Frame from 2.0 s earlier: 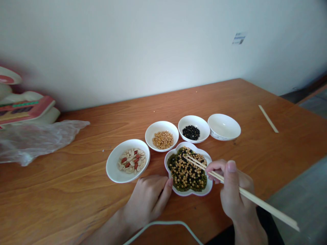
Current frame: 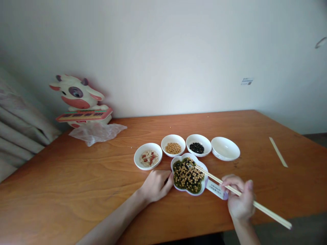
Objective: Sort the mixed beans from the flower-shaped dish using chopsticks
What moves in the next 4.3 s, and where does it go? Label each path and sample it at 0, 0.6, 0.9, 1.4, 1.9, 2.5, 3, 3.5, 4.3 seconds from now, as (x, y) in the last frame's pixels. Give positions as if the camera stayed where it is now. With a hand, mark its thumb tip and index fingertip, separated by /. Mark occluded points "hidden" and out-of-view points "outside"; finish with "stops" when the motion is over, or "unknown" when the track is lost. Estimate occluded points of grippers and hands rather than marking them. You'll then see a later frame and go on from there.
pair of wooden chopsticks: (232, 190) (226, 189) (223, 188) (220, 189) (219, 190) (204, 155) (209, 160) (210, 163) (212, 163)
right hand: (251, 183)/(223, 189) (237, 181)/(217, 188) (236, 181)/(215, 188) (230, 183)/(213, 190) (231, 184)/(213, 190) (200, 146)/(198, 165) (211, 147)/(205, 168) (210, 152)/(205, 173) (213, 151)/(207, 172)

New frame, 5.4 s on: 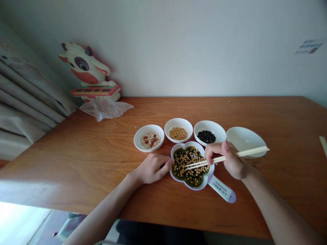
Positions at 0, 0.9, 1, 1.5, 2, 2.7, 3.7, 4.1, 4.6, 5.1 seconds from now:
pair of wooden chopsticks: (221, 159) (216, 157) (214, 158) (216, 157) (216, 157) (214, 157) (230, 151) (227, 152) (219, 157) (215, 164)
right hand: (227, 143)/(212, 167) (222, 140)/(207, 165) (222, 139)/(207, 165) (225, 138)/(209, 164) (222, 140)/(208, 165) (218, 141)/(205, 165) (258, 138)/(216, 150) (249, 143)/(213, 150) (228, 137)/(207, 163) (217, 155)/(202, 167)

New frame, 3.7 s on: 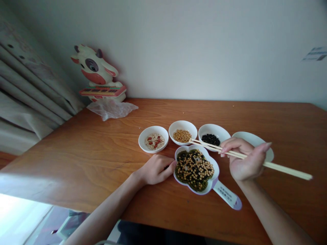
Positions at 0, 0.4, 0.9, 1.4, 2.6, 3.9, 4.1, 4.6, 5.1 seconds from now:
pair of wooden chopsticks: (238, 155) (235, 157) (225, 161) (221, 169) (223, 164) (230, 161) (245, 142) (221, 120) (210, 139)
yellow soybean: hidden hidden hidden hidden hidden (188, 163) (191, 145) hidden hidden
right hand: (267, 143)/(223, 154) (258, 148)/(219, 154) (236, 141)/(213, 166) (225, 159)/(207, 170) (227, 148)/(212, 172) (240, 142)/(217, 167) (263, 120)/(226, 148) (215, 102)/(208, 131) (192, 127)/(204, 149)

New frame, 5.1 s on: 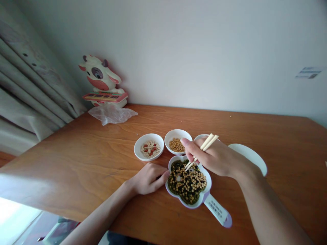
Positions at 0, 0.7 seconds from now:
right hand: (183, 141)/(195, 162) (185, 144)/(202, 165)

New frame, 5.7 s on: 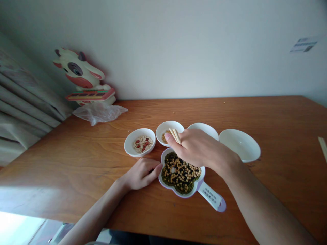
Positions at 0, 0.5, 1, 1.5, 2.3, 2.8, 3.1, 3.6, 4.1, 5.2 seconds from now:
pair of wooden chopsticks: hidden (197, 130) (202, 122) (178, 147) (175, 149) (175, 149) (190, 135) (202, 121) (183, 143) (180, 145)
yellow soybean: hidden (179, 154) (171, 138) hidden hidden hidden hidden hidden hidden hidden
yellow soybean: hidden hidden hidden hidden hidden (167, 163) (164, 154) hidden hidden hidden

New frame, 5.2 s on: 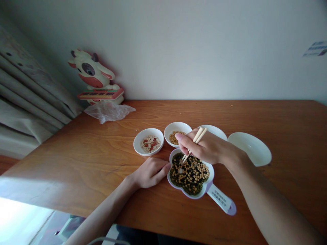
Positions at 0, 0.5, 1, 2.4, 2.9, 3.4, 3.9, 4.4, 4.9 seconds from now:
pair of wooden chopsticks: (193, 146) (192, 148) (191, 148) (208, 135) (193, 146) (192, 147) (192, 146) (228, 123) (212, 129)
yellow soybean: hidden hidden hidden hidden hidden hidden (182, 160) (182, 134) hidden
right hand: (175, 135)/(190, 154) (173, 137)/(189, 155) (173, 136)/(189, 156) (191, 121)/(199, 146) (174, 136)/(189, 155) (172, 138)/(188, 157) (174, 136)/(189, 155) (215, 102)/(208, 133) (195, 112)/(197, 139)

